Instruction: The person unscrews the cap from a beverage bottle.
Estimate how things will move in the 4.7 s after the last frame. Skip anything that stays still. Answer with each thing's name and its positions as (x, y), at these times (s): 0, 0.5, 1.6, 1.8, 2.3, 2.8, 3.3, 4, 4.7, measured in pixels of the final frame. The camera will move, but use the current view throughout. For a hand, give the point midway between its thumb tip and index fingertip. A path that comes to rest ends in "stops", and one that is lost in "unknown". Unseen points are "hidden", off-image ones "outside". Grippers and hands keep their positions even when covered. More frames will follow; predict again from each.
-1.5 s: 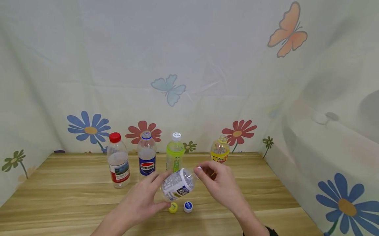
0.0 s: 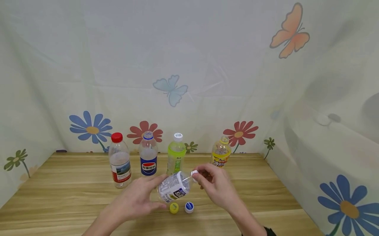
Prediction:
right hand: (196, 172) (195, 173) (194, 172) (194, 172) (196, 170) (196, 168) (195, 170) (202, 174) (204, 177)

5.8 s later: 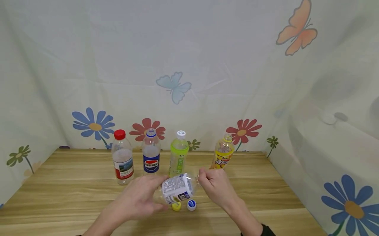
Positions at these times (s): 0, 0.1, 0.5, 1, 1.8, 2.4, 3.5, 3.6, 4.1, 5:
clear water bottle with white label: (175, 190) (175, 190) (175, 192) (174, 184) (173, 183) stops
left hand: (173, 191) (173, 191) (173, 193) (170, 185) (170, 184) stops
right hand: (207, 177) (207, 178) (207, 179) (199, 171) stops

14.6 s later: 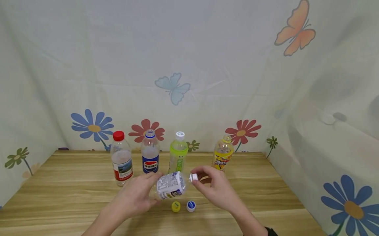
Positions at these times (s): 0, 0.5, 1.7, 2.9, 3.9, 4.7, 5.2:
white bottle cap: (194, 178) (193, 179) (194, 179) (195, 179) (204, 192) (203, 200) (203, 203)
right hand: (194, 176) (194, 173) (194, 174) (196, 177) (203, 191) (204, 199) (204, 202)

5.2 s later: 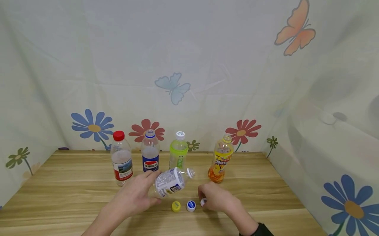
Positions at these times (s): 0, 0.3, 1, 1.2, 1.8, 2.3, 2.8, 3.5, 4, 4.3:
clear water bottle with white label: (169, 182) (170, 182) (171, 181) (172, 179) (177, 183) (177, 183) (182, 180) (197, 168) (201, 166) (200, 165)
left hand: (166, 184) (167, 183) (170, 182) (172, 182) (178, 186) (179, 186) (175, 183) (167, 178) (160, 170) (158, 167)
right hand: (205, 202) (204, 203) (191, 184) (188, 180) (185, 180) (185, 179) (189, 173) (202, 162) (205, 160) (205, 159)

